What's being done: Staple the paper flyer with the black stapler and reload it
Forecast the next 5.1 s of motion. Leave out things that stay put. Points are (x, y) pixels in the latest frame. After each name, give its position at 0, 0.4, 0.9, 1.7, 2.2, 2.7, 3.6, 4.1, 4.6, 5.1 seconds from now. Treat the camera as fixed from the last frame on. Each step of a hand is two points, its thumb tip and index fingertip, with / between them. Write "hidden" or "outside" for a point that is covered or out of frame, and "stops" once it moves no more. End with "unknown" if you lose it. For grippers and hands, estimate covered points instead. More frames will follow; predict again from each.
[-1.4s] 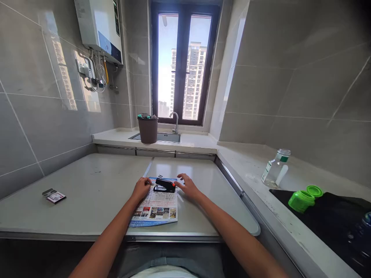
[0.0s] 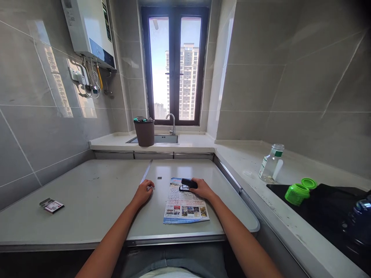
black stapler: (188, 185) (182, 187) (180, 192) stops
left hand: (150, 189)/(154, 188) (158, 194)/(162, 194) (161, 195)/(164, 194) (164, 197)/(167, 195) (169, 192)/(170, 189) (171, 199)/(174, 198) (171, 197)/(172, 200) stops
right hand: (190, 190)/(190, 186) (183, 192)/(183, 187) (180, 197)/(180, 192) (181, 196)/(181, 190) (190, 178)/(191, 188) (190, 181)/(191, 190) (190, 182)/(196, 189) (192, 184)/(197, 189) (193, 185)/(199, 188) (192, 185)/(200, 186)

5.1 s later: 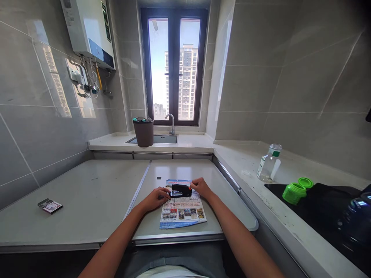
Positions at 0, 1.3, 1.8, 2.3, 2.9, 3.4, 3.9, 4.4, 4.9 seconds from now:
left hand: (169, 199)/(171, 201) (167, 193)/(168, 192) (166, 190)/(165, 189) (164, 188)/(165, 188) (164, 189)/(165, 190) (165, 189)/(165, 190) (166, 193)/(166, 192) (166, 198)/(164, 195) (170, 198)/(166, 197)
right hand: (191, 185)/(199, 186) (180, 195)/(181, 188) (180, 193)/(177, 188) (179, 191)/(175, 190) (179, 191)/(174, 190) (184, 188)/(179, 184) (181, 190)/(183, 187) (180, 195)/(182, 193) (176, 195)/(175, 191)

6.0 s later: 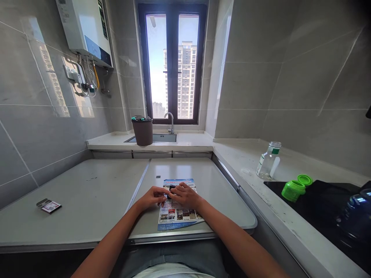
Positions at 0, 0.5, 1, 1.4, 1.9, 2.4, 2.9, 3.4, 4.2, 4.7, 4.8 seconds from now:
small strip of staples: (158, 177) (158, 177) (158, 177) (158, 177) (158, 177) (158, 177) (158, 180) (158, 183) (202, 174) stops
left hand: (167, 199)/(171, 195) (162, 186)/(164, 187) (152, 185)/(156, 183) (154, 187)/(159, 181) (155, 188)/(159, 182) (156, 187)/(158, 177) (157, 184)/(159, 175) (157, 183)/(159, 183) (163, 181)/(164, 184) (166, 183)/(167, 188) (167, 186)/(169, 188)
right hand: (173, 197)/(168, 196) (181, 185)/(176, 183) (200, 178)/(197, 179) (203, 180)/(199, 181) (202, 180)/(200, 178) (202, 180)/(199, 178) (201, 180)/(199, 179) (200, 180)/(197, 178) (178, 195)/(175, 184) (177, 198)/(174, 188) (178, 196)/(174, 188)

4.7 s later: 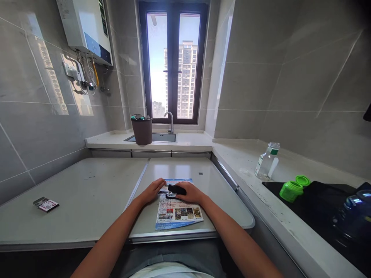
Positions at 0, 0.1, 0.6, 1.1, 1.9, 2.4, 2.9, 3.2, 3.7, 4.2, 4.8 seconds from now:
black stapler: (176, 192) (177, 191) (177, 189) (177, 189) (184, 185) (180, 184) (202, 177) (198, 179) (195, 182) (194, 182) (191, 180)
printed paper flyer: (179, 207) (179, 207) (179, 207) (179, 207) (179, 207) (179, 207) (177, 201) (174, 205) (166, 203) (170, 203) (172, 205)
left hand: (165, 183)/(166, 188) (166, 185)/(168, 188) (167, 189)/(169, 187) (168, 192)/(170, 190) (168, 188)/(169, 187) (169, 185)/(169, 185) (164, 187)/(166, 183) (161, 184)/(165, 182) (158, 180)/(162, 179) (158, 181)/(161, 180) (160, 182)/(164, 181)
right hand: (176, 197)/(173, 188) (177, 196)/(173, 188) (177, 192)/(175, 184) (177, 193)/(175, 185) (181, 188)/(181, 182) (178, 187)/(179, 180) (203, 179)/(202, 174) (199, 182)/(197, 176) (195, 185)/(191, 179) (194, 185)/(191, 179) (193, 180)/(187, 176)

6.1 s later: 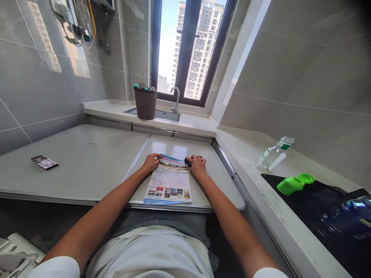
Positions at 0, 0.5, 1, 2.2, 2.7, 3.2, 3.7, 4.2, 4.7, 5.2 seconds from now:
black stapler: (188, 161) (191, 160) (190, 157) (204, 171) (198, 170) (174, 168) (159, 165) stops
printed paper flyer: (169, 180) (169, 180) (169, 181) (202, 182) (195, 182) (170, 181) (155, 184) (157, 176) (157, 178) (156, 181)
left hand: (159, 159)/(164, 158) (159, 161)/(163, 160) (156, 158)/(160, 157) (147, 152)/(151, 151) (150, 150)/(153, 151) (144, 148)/(146, 151) (146, 146)/(145, 151) (149, 149)/(145, 156) (150, 152)/(148, 159) (150, 152)/(148, 158)
right hand: (193, 163)/(185, 159) (196, 165)/(189, 156) (194, 160)/(192, 151) (208, 157)/(205, 157) (195, 162)/(192, 158) (170, 158)/(170, 153) (160, 154)/(158, 154) (172, 155)/(176, 162) (172, 157)/(177, 162) (170, 161)/(175, 164)

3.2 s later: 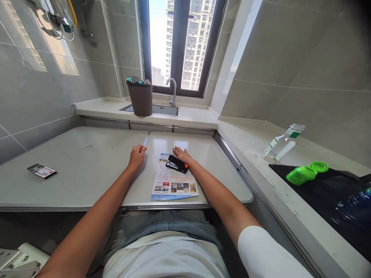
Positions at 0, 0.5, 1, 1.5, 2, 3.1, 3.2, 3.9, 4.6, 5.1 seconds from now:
black stapler: (177, 164) (162, 164) stops
printed paper flyer: (174, 178) (159, 183) (161, 175) (160, 176) (160, 180) (159, 179) (160, 177) (165, 164) stops
left hand: (144, 147)/(146, 150) (146, 145)/(146, 150) (150, 148)/(146, 155) (151, 150)/(149, 157) stops
right hand: (173, 155)/(172, 149) (162, 152)/(160, 151) (174, 152)/(179, 159) (175, 154)/(180, 158) (173, 158)/(178, 161) (172, 157)/(177, 161) (173, 152)/(179, 158) (227, 126)/(224, 141) (260, 109)/(262, 110) unknown

